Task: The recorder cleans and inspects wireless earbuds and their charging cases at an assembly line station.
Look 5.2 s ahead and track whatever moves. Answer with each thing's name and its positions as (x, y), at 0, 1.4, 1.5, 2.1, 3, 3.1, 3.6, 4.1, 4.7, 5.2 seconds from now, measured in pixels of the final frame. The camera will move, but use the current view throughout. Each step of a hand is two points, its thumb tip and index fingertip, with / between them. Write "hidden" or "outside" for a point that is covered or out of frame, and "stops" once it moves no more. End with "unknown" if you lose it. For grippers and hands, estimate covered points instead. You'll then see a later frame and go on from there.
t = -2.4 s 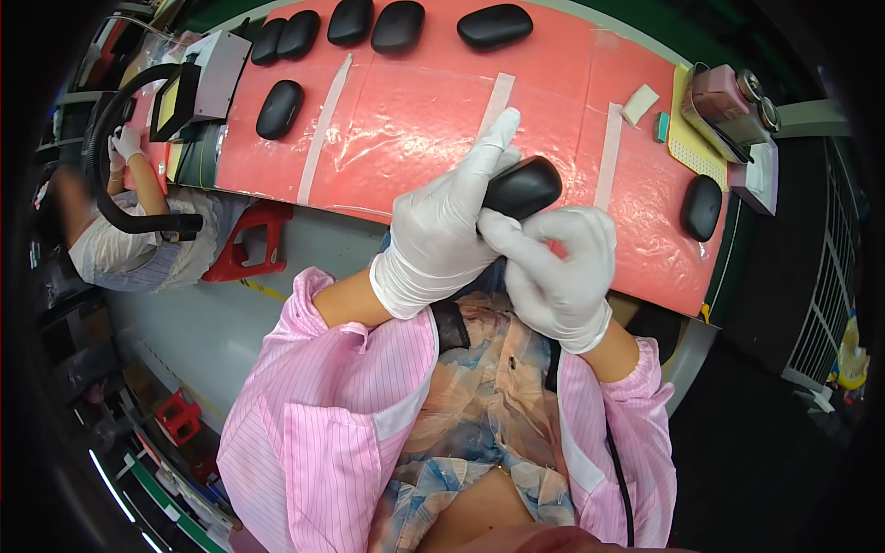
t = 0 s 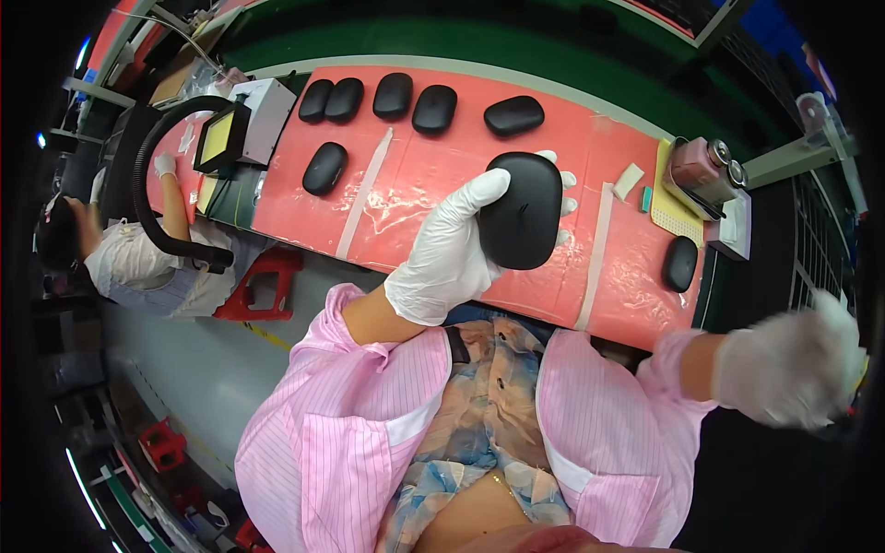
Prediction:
black earbud charging case: (520, 210) (522, 225) (520, 229) (477, 217) (512, 239) (489, 232) (495, 224) (535, 240) (574, 278) (586, 282)
small white cleaning cloth: hidden (562, 189) (546, 196) (540, 221) (531, 258) (484, 290) (553, 227) (561, 200) stops
left hand: (496, 164)/(550, 161) (498, 166)/(543, 184) (493, 166)/(537, 183) (458, 159)/(521, 196) (486, 190)/(541, 202) (454, 187)/(514, 188) (460, 190)/(511, 174) (530, 242)/(538, 226) (568, 288)/(576, 239) (562, 226)/(574, 247)
right hand: (727, 270)/(735, 236) (578, 213)/(565, 183) (566, 224)/(550, 196) (563, 387)/(552, 385) (543, 278)/(522, 256) (517, 301)/(489, 287) (555, 263)/(555, 223) (565, 279)/(583, 225) (621, 264)/(587, 247) (604, 294)/(591, 276)

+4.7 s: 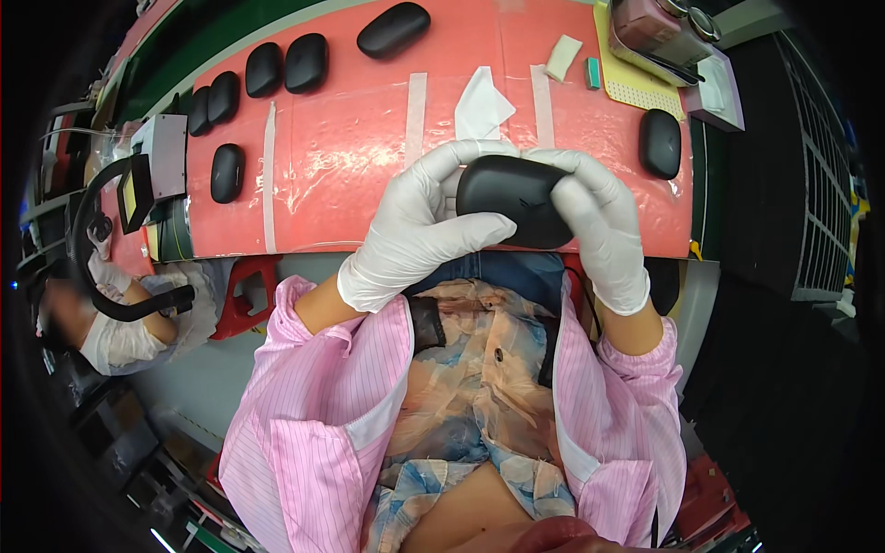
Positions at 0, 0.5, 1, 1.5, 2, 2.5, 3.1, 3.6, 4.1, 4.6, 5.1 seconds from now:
black earbud charging case: (517, 202) (543, 199) (609, 149) hidden hidden hidden hidden hidden hidden hidden hidden
black earbud charging case: (660, 142) (660, 142) (647, 129) hidden hidden hidden hidden hidden hidden hidden hidden
black earbud charging case: hidden hidden outside outside outside outside outside outside (334, 160) (462, 180) (508, 176)
black earbud charging case: hidden hidden outside outside outside outside outside outside (309, 109) (304, 117) (304, 117)
left hand: (508, 219)/(508, 150) (486, 137)/(519, 156) (463, 140)/(486, 147) (487, 159)/(495, 156) (485, 155)/(499, 134) outside outside outside (337, 188)/(328, 134) (475, 205)/(470, 138) (509, 228)/(503, 152)
right hand: (575, 170)/(529, 155) (567, 212)/(550, 188) (612, 161)/(633, 153) unknown

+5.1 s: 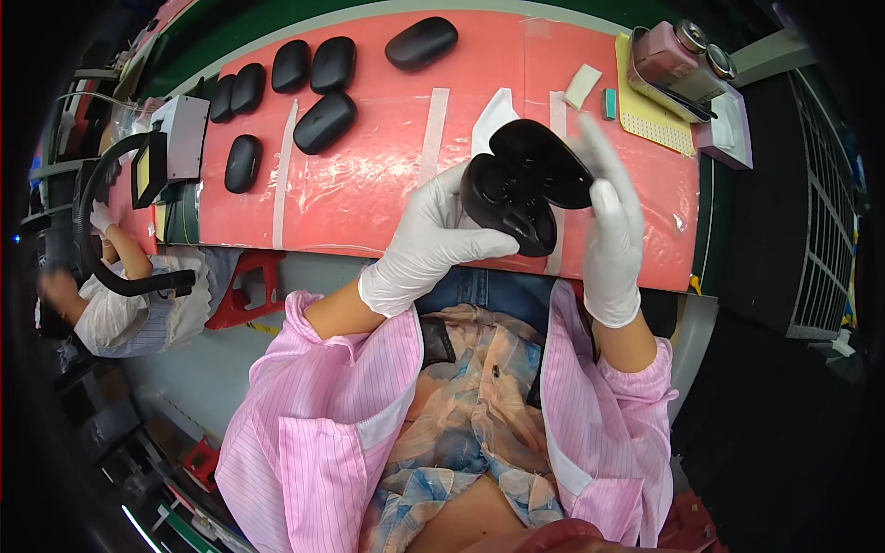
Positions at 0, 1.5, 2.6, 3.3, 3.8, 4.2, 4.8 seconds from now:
black earbud charging case: (517, 196) (320, 310) hidden (371, 167) (433, 156) (437, 184) (446, 180)
small white cleaning cloth: (494, 119) hidden (478, 158) (486, 157) (495, 157) (494, 183) (510, 155)
left hand: (513, 248)/(514, 174) (262, 298)/(347, 276) (212, 251)/(214, 249) (220, 168)/(386, 91) (328, 98)/(466, 76) (348, 142)/(476, 100) (373, 139)/(480, 99)
right hand: (576, 200)/(582, 128) (489, 151)/(486, 130) (501, 167)/(481, 153) (715, 53)/(708, 37) (546, 175)/(504, 156) (537, 195)/(504, 181) (545, 172)/(518, 151)

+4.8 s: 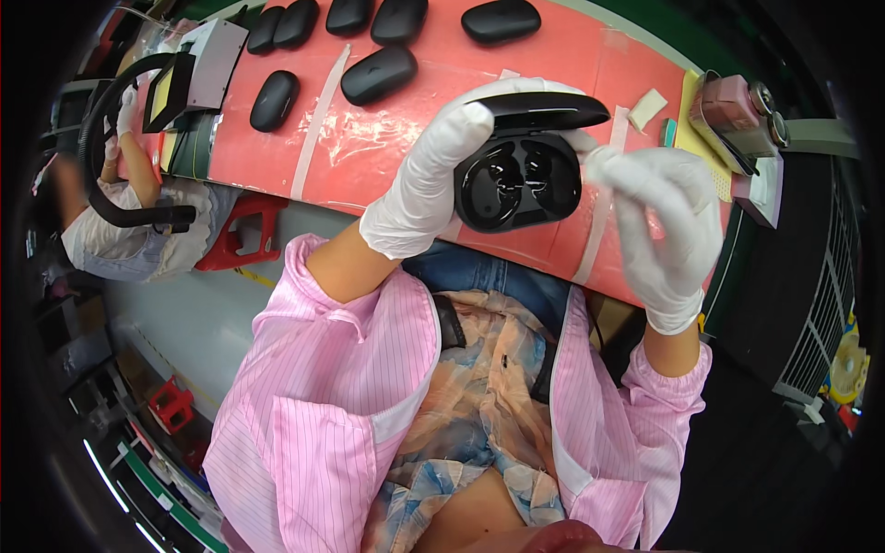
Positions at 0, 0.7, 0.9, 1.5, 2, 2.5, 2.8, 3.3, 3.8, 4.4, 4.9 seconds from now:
black earbud charging case: (520, 169) (536, 191) (549, 202) (551, 205) (563, 153) (590, 176) (599, 162) (605, 190) (560, 185) (549, 181) (542, 170)
small white cleaning cloth: (597, 165) (638, 127) (589, 120) (584, 187) (667, 148) (624, 137) (613, 191) hidden hidden (637, 123) (643, 144)
left hand: (482, 106)/(577, 98) (484, 80)/(576, 139) (499, 78)/(582, 148) (508, 96)/(580, 157) (537, 89)/(567, 101) (560, 126)/(591, 153) (579, 190)/(584, 92) (595, 205)/(607, 101) (576, 213)/(565, 107) (506, 89)/(566, 108) (497, 86)/(559, 100)
right hand: (615, 187)/(603, 162) (639, 151)/(636, 124) (621, 145)/(605, 117) (619, 213)/(587, 196) (668, 167)/(670, 138) (634, 166)/(631, 135) (638, 175)/(622, 142) (621, 183)/(610, 148) (614, 179)/(610, 140) (638, 187)/(611, 142) (651, 178)/(638, 141)

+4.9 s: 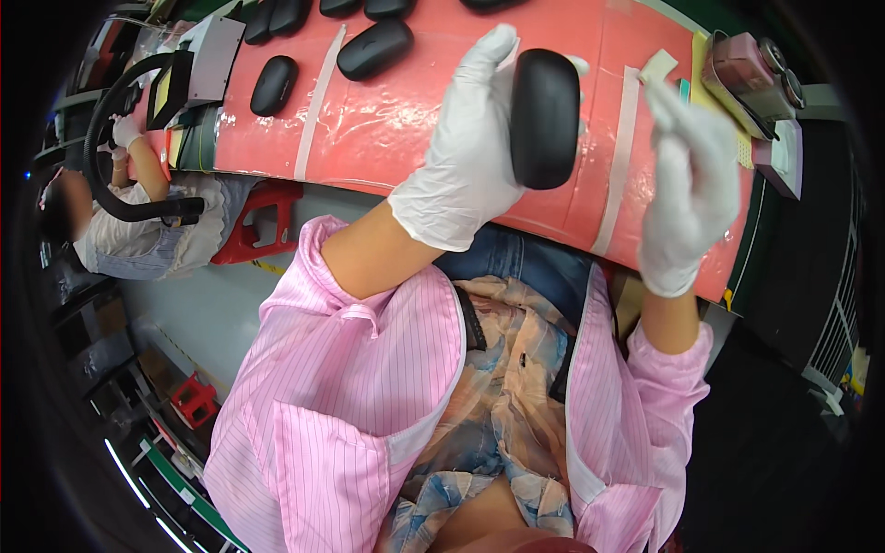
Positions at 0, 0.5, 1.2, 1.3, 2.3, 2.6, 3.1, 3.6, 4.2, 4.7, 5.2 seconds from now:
black earbud charging case: (545, 119) (547, 117) (532, 102) (531, 99) (729, 163) stops
black earbud charging case: (491, 3) (491, 3) (491, 3) (491, 3) outside (619, 116) (627, 153) (621, 148) (580, 178) (365, 213) (225, 201)
small white cleaning cloth: (655, 97) (647, 125) (534, 192) (541, 197) (592, 155) hidden hidden hidden hidden (600, 149) (583, 131)
left hand: (492, 42)/(560, 53) (509, 14)/(641, 70) (482, 2)/(628, 37) outside/(628, 32) (536, 27)/outside (611, 138)/(607, 72) (602, 207)/(595, 111) (606, 212)/(590, 109) (568, 105)/(605, 128) (250, 187)/(424, 147) (207, 204)/(219, 192)
right hand: (667, 129)/(647, 84) (662, 157)/(639, 118) (584, 191)/(538, 162) (583, 205)/(545, 178) (719, 170)/(746, 143) (597, 179)/(634, 94) (684, 177)/(711, 120) (623, 209)/(637, 195) (740, 250)/(743, 245) (603, 171)/(605, 137) (589, 149)/(571, 122)

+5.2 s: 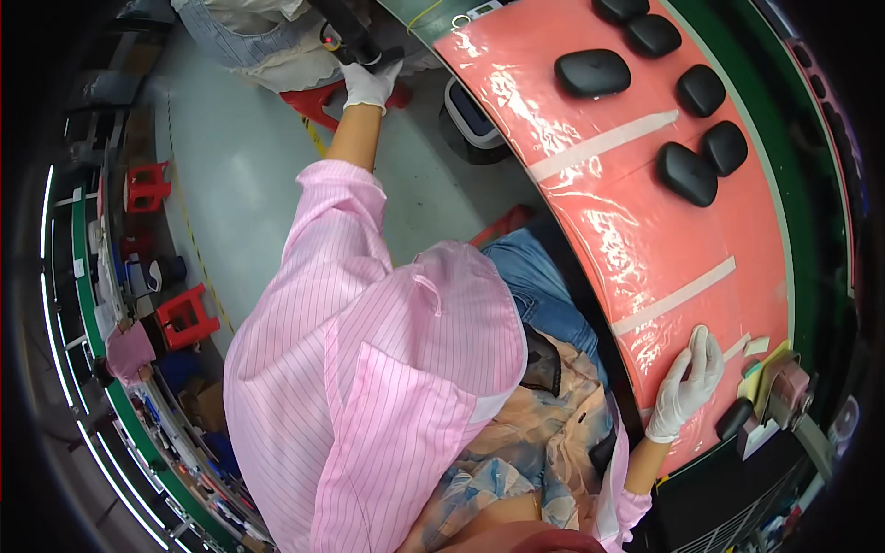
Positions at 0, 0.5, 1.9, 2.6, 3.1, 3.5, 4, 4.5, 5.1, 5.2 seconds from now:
black earbud charging case: (379, 59) hidden (740, 355) (735, 373) (721, 362) (718, 359) (712, 391) (705, 383) (699, 363) (696, 359)
small white cleaning cloth: (697, 336) (693, 343) (718, 361) (730, 370) (735, 357) (718, 362) (770, 377) (742, 390) (738, 391) (712, 358)
left hand: (363, 46)/(380, 46) (388, 47)/(399, 54) (784, 274)/(784, 337) (801, 376)/(768, 329) (770, 331)/(757, 333) (764, 325)/(752, 346) (766, 328)/(742, 377) (754, 320)/(732, 368) (720, 341)/(717, 348) (713, 333)/(713, 344)
right hand: (692, 352)/(702, 331) (690, 356)/(698, 339) (722, 397)/(733, 385) (719, 399)/(731, 390) (728, 387)/(741, 374) (717, 391)/(727, 377) (761, 396)/(777, 385) (734, 408)/(744, 396) (729, 399)/(742, 387) (704, 393)/(719, 380)

